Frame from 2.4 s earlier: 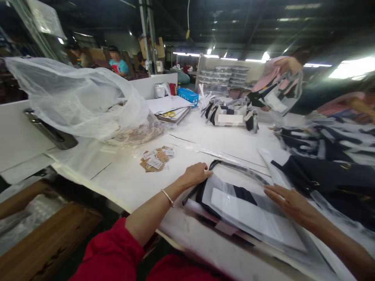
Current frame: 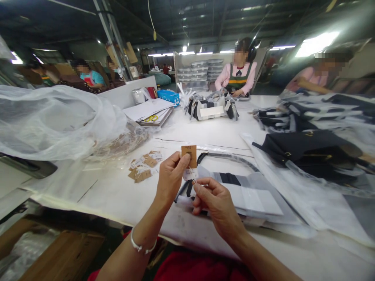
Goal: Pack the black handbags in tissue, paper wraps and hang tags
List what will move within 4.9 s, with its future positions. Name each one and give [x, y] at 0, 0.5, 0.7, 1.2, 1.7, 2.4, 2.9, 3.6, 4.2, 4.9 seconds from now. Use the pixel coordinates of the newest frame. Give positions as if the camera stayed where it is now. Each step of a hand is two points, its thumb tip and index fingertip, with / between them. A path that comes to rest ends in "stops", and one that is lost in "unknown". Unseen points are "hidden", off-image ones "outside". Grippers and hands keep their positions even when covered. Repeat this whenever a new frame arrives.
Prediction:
black handbag in tissue wrap: [243, 195] [243, 195] [243, 195] [243, 195] [210, 175] [213, 182] stops
brown hang tag with string: [189, 157] [183, 152] [198, 151] [232, 178] [210, 166] [213, 166] [203, 163] [191, 159] [192, 158] [183, 159]
left hand: [189, 155]/[185, 169] [186, 150]/[183, 159] [199, 148]/[199, 156] [193, 161]/[198, 162] [194, 160]/[198, 158] [193, 156]/[194, 158] [189, 152]/[188, 153] [189, 152]/[189, 151] [191, 154]/[190, 152] [173, 152]/[175, 154]
right hand: [195, 184]/[194, 186] [200, 194]/[200, 199] [216, 175]/[213, 176] [219, 162]/[217, 161] [199, 162]/[199, 164] [204, 162]/[202, 160] [196, 154]/[195, 152] [192, 159]/[197, 160] [192, 152]/[197, 154] [196, 160]/[195, 159]

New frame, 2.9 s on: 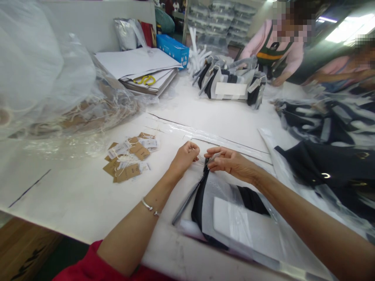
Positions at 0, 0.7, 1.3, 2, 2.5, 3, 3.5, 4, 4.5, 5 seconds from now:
black handbag in tissue wrap: [243, 219] [243, 219] [243, 219] [243, 219] [243, 219] [251, 230] [254, 226] [244, 234] [239, 238] [238, 242]
brown hang tag with string: [217, 168] [200, 158] [202, 158] [187, 155] [180, 164] [182, 165] [185, 167] [187, 169] stops
left hand: [200, 150]/[197, 151] [200, 151]/[199, 148] [201, 153]/[199, 148] [176, 145]/[178, 147] [172, 150]/[172, 148] [206, 166]/[207, 163] [219, 151]/[215, 143] [219, 149]/[213, 151] [215, 156]/[214, 149] [218, 161]/[218, 151]
right hand: [215, 160]/[209, 153] [203, 161]/[208, 162] [205, 153]/[210, 155] [205, 160]/[202, 157] [207, 178]/[202, 164] [239, 223]/[235, 193] [238, 224]/[235, 192] [255, 196]/[245, 185] [219, 153]/[221, 153] [220, 157]/[213, 153]

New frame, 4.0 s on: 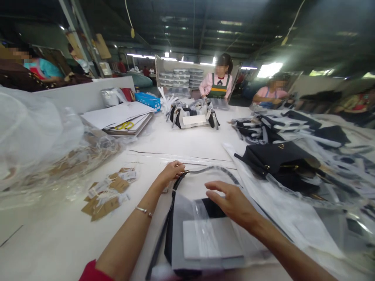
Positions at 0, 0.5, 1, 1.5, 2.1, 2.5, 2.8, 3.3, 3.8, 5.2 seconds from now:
black handbag in tissue wrap: [208, 230] [201, 231] [199, 232] [203, 232] [206, 230] [210, 229] [207, 228] [208, 228] [208, 228] [201, 233]
left hand: [186, 166]/[184, 169] [181, 172]/[183, 167] [183, 175]/[185, 168] [184, 178]/[188, 167] [187, 183]/[191, 171] [188, 186]/[189, 184] [188, 180]/[188, 184] [187, 180]/[188, 184] [187, 173]/[188, 179] [178, 167]/[178, 170]
right hand: [207, 193]/[203, 188] [184, 169]/[187, 169] [185, 171]/[180, 170] [190, 168]/[190, 166] [191, 180]/[188, 179] [192, 181]/[188, 177] [192, 167]/[198, 169] [198, 170]/[200, 172] [194, 175]/[195, 178] [171, 184]/[177, 188]

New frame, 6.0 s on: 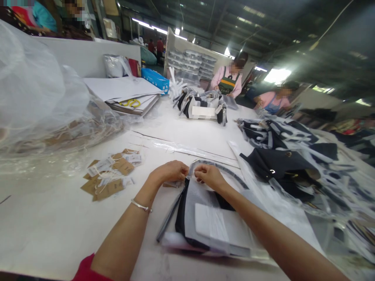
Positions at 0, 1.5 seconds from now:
black handbag in tissue wrap: [214, 219] [224, 221]
left hand: [180, 178]/[181, 179] [188, 174]/[184, 170]
right hand: [197, 173]/[196, 173] [239, 180]/[240, 182]

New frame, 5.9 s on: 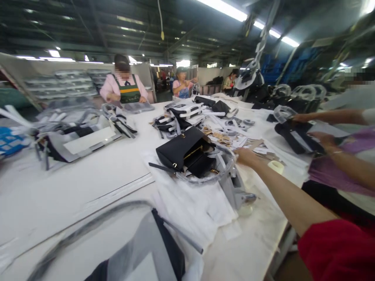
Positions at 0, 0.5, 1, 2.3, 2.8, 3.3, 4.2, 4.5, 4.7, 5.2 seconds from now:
coiled wrapped strap: hidden [169, 142] [86, 258] [79, 250] [81, 247] [88, 239] [86, 243] stops
right hand: [237, 158]/[233, 156] [173, 161]/[165, 152] [112, 229]/[101, 235] [82, 233]/[91, 222] [94, 225]/[98, 222] [221, 216]/[220, 218] [155, 201]/[152, 200] [164, 200]/[156, 194] [163, 205]/[158, 199] [103, 194]/[126, 187]

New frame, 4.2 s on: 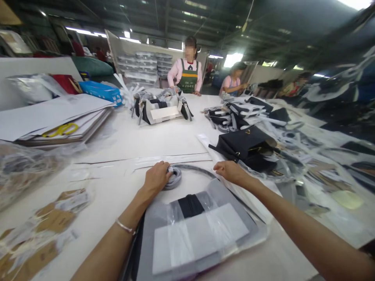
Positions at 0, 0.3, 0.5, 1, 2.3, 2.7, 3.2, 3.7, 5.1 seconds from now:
strip of beige tape: hidden hidden hidden [199, 159] [190, 175] [184, 180] [186, 181] [180, 178] [177, 185]
left hand: [170, 172]/[169, 168] [170, 171]/[169, 168] [169, 170]/[169, 168] [169, 172]/[169, 168] [168, 170]/[170, 164] [168, 169]/[170, 163] [169, 168]/[171, 163] [170, 169]/[172, 166] [173, 177]/[175, 174]
right hand: [219, 172]/[214, 171] [221, 175]/[212, 169] [220, 178]/[215, 172] [211, 150]/[219, 152] [183, 176]/[189, 173] [187, 183]/[190, 184] [185, 182]/[189, 181] [182, 175]/[177, 179] [184, 162]/[185, 163]

